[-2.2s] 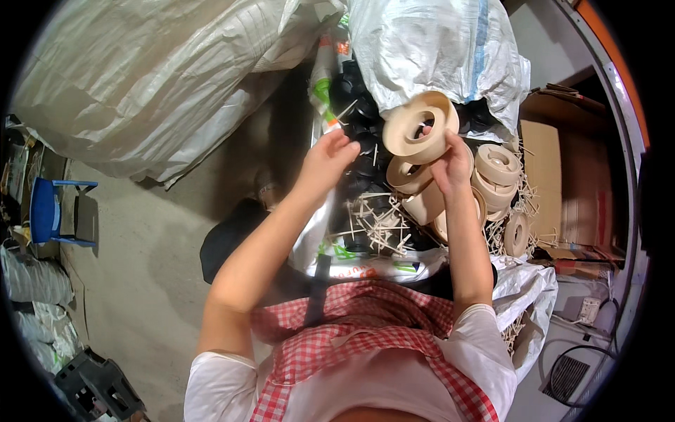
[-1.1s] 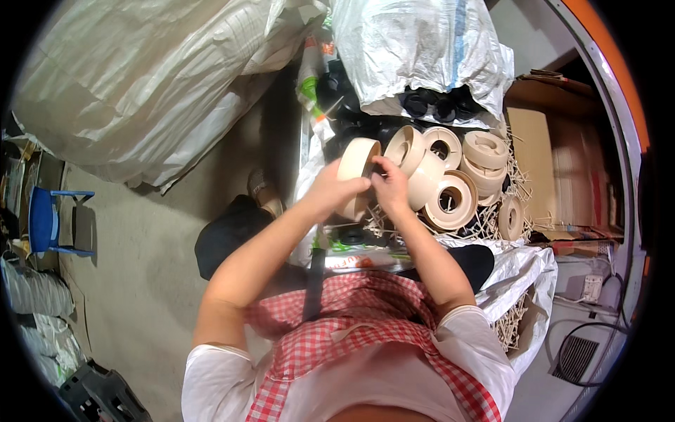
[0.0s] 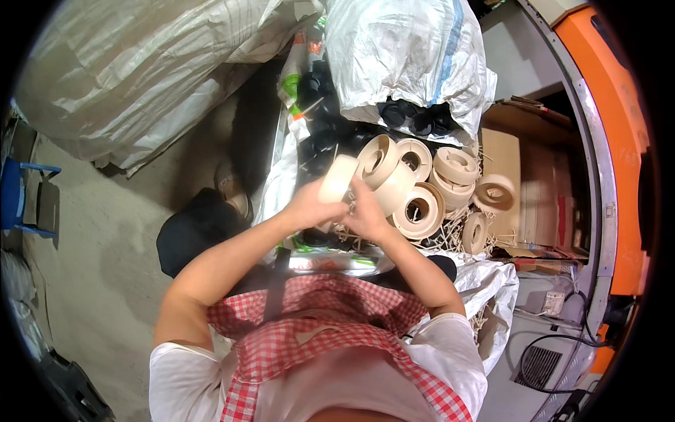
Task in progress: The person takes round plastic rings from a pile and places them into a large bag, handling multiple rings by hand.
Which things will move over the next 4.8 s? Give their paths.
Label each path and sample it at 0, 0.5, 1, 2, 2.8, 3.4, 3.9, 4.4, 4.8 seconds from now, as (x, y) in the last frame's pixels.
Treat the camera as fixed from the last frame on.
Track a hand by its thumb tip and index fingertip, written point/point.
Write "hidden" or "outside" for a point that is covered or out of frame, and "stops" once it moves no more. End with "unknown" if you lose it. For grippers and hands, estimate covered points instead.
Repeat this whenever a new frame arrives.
beige plastic ring: (337, 181) (309, 176) (325, 179) stops
beige plastic ring: (377, 160) (374, 152) (342, 150) (345, 201) (344, 189) (321, 206) (324, 225) stops
beige plastic ring: (394, 188) (394, 188) (394, 188) (394, 188) (394, 188) (402, 180) (345, 140) (356, 176) (356, 187)
left hand: (345, 205)/(344, 182) (300, 162)/(283, 135) (341, 159)/(335, 140) (356, 202)/(357, 187) (354, 207)/(351, 177) (321, 189)/(307, 163) (346, 153)/(337, 134) (362, 174)/(360, 154) (361, 197)/(367, 182)
right hand: (339, 195)/(341, 188) (368, 169)/(373, 166) (322, 241)/(320, 230) (347, 217)/(354, 191) (349, 201)/(351, 190) (369, 190)/(395, 168) (387, 137)/(397, 128) (358, 199)/(364, 194) (354, 207)/(366, 188)

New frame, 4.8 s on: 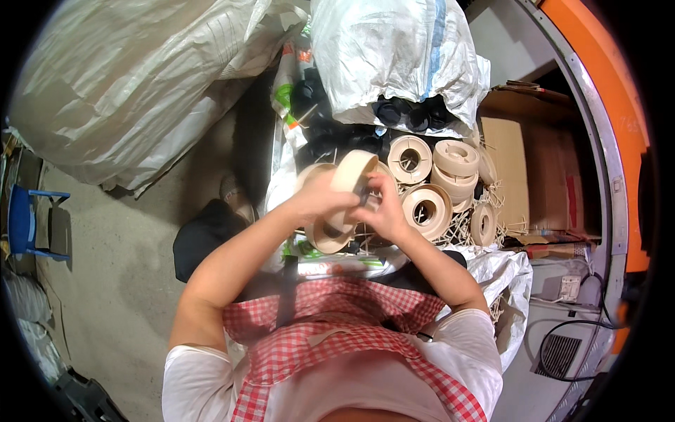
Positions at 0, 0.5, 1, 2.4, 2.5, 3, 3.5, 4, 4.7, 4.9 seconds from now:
beige plastic ring: (350, 188) (349, 178) (333, 227) (328, 232) stops
beige plastic ring: (384, 183) (384, 183) (378, 175) (363, 201) (366, 186) (368, 186) (345, 235) stops
beige plastic ring: (424, 213) (424, 213) (424, 213) (424, 213) (424, 213) (424, 213) (421, 210) (338, 115) (365, 183) (368, 167)
left hand: (357, 198)/(363, 182) (354, 202)/(356, 175) (337, 212)/(329, 191) (370, 202)/(375, 189) (372, 209)/(374, 189) (369, 211)/(369, 191) (350, 223)/(344, 207) (334, 138)/(318, 125) (372, 184)/(375, 173) (376, 190)/(376, 171)
right hand: (354, 208)/(364, 189) (367, 186)/(349, 192) (368, 199)/(377, 179) (366, 226)/(364, 204) (367, 204)/(377, 180) (371, 208)/(388, 184) (447, 203)/(453, 201) (371, 154)/(381, 139) (373, 207)/(373, 182) (379, 183)/(388, 166)

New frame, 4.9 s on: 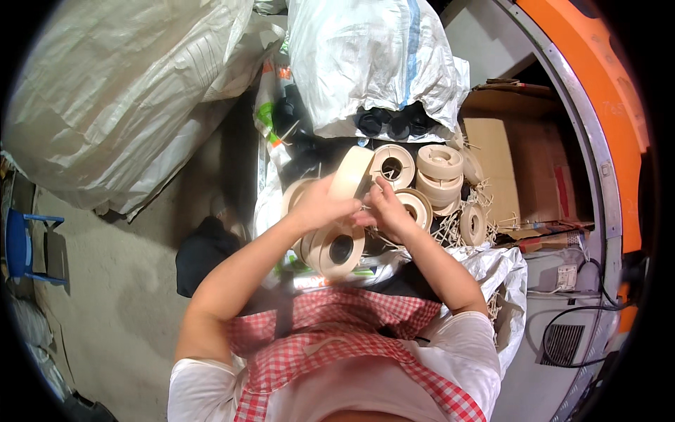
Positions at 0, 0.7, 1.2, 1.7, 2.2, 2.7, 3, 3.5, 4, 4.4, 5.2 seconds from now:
beige plastic ring: (350, 179) (356, 190) (356, 183) (354, 176) (345, 254) (338, 252) stops
beige plastic ring: (410, 212) (410, 212) (410, 212) (410, 212) (413, 216) (309, 140) (301, 141) (349, 186) (342, 204) (345, 195) (354, 246)
left hand: (359, 201)/(358, 183) (359, 208)/(358, 194) (360, 207)/(359, 189) (357, 205)/(353, 184) (350, 237)/(341, 216) (316, 152)/(302, 140) (315, 157)/(298, 139) (358, 182)/(363, 166) (351, 181)/(357, 180) (356, 187)/(359, 175) (355, 222)/(353, 201)
right hand: (363, 194)/(371, 177) (357, 217)/(365, 183) (357, 209)/(369, 183) (361, 207)/(366, 196) (440, 207)/(443, 206) (343, 155)/(355, 143) (334, 168)/(354, 148) (360, 211)/(352, 188) (355, 220)/(347, 208) (355, 208)/(356, 182) (412, 214)/(426, 196)

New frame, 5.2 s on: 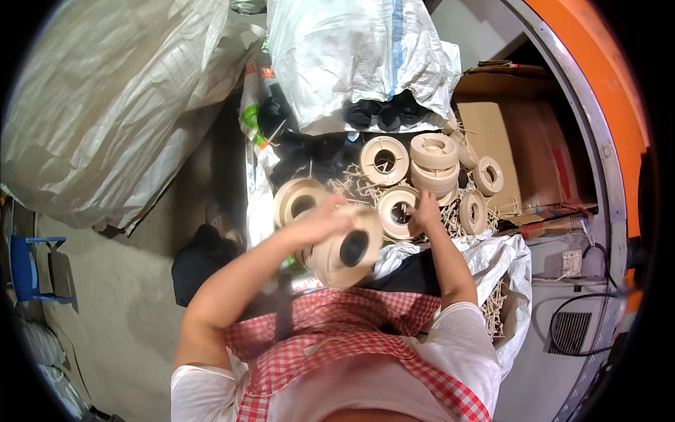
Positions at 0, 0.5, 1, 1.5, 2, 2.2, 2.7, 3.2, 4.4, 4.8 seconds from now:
beige plastic ring: (347, 247) (351, 262) (351, 262) (351, 262) (351, 262) (351, 262) (351, 262) (351, 262) (408, 273) hidden
beige plastic ring: (401, 213) (365, 190) (323, 162) (346, 174) (345, 172) (340, 170) (343, 167) (334, 165) (310, 191) hidden
left hand: (347, 222)/(345, 200) (353, 200)/(345, 177) (328, 168)/(320, 151) (353, 189)/(344, 159) (355, 193)/(355, 166) (352, 194)/(349, 169) (351, 190)/(349, 163) (345, 184)/(339, 162) (304, 226)/(294, 185) unknown
right hand: (409, 206)/(422, 187) (396, 182)/(403, 172) (399, 217)/(399, 207) (367, 162)/(368, 145) (355, 202)/(354, 167) (347, 200)/(352, 162) (355, 176)/(354, 165) (363, 181)/(365, 168) (361, 250)/(381, 210) unknown

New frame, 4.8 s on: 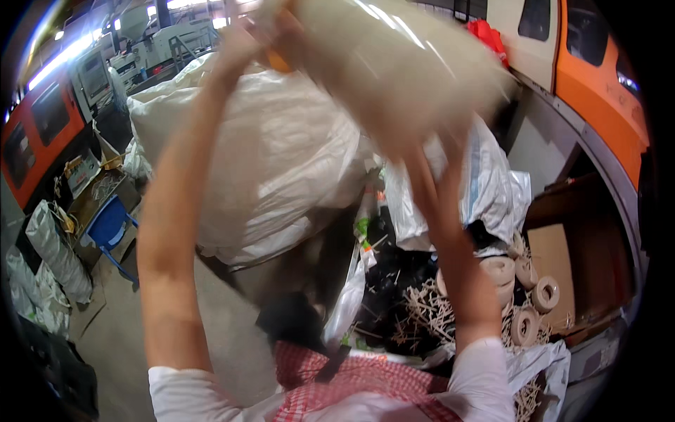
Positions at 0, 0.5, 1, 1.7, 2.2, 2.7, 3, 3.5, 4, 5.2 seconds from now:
beige plastic ring: (446, 283) (467, 271) (466, 278) (395, 237) (415, 301) (426, 286) (415, 296) (401, 316) stops
beige plastic ring: (498, 270) (498, 270) (498, 270) (498, 270) (498, 270) (498, 270) (498, 270) (442, 258) (396, 233) (422, 278)
left hand: (277, 15)/outside (383, 236)/(387, 225) (406, 261)/(406, 254) (396, 238)/(384, 227) (424, 290)/(427, 287) (427, 301)/(430, 286) (416, 294)/(408, 280) (410, 254)/(413, 256) (405, 243)/(398, 232) (426, 288)/(428, 272)
right hand: (375, 81)/(400, 31) (468, 254)/(475, 247) (460, 281)/(469, 276) (406, 312)/(407, 301) (417, 316)/(421, 304) (428, 303)/(443, 293) (451, 295)/(457, 286) (483, 255)/(459, 253) (423, 276)/(430, 269) (429, 289)/(430, 285)

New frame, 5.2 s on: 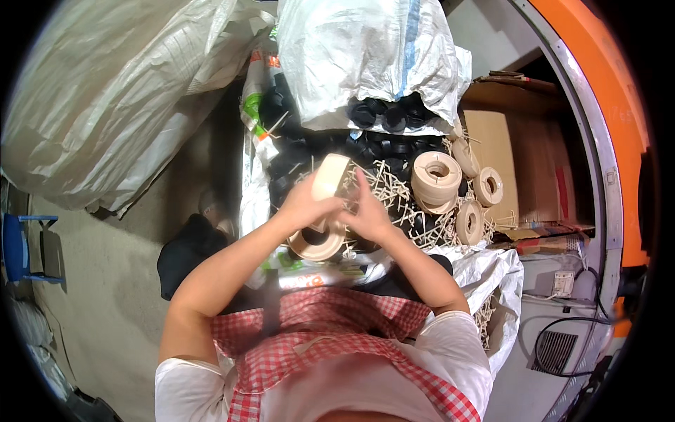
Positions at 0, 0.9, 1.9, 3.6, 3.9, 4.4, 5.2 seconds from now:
beige plastic ring: (330, 183) (317, 240) (317, 240) (317, 240) hidden hidden hidden
beige plastic ring: (437, 175) (327, 149) (270, 131) (327, 205) (320, 237) stops
beige plastic ring: hidden hidden (385, 182) (382, 180) (385, 181) (297, 147) (338, 174)
left hand: (341, 202)/(337, 175) (307, 156)/(305, 145) (294, 149)/(273, 130) (326, 203)/(321, 182) (316, 221)/(308, 212) (291, 152)/(278, 140) (344, 195)/(341, 169)
right hand: (344, 197)/(342, 186) (378, 145)/(352, 138) (336, 171)/(341, 173) (360, 202)/(368, 179) (377, 194)/(389, 179) (333, 157)/(334, 144) (347, 182)/(348, 168)

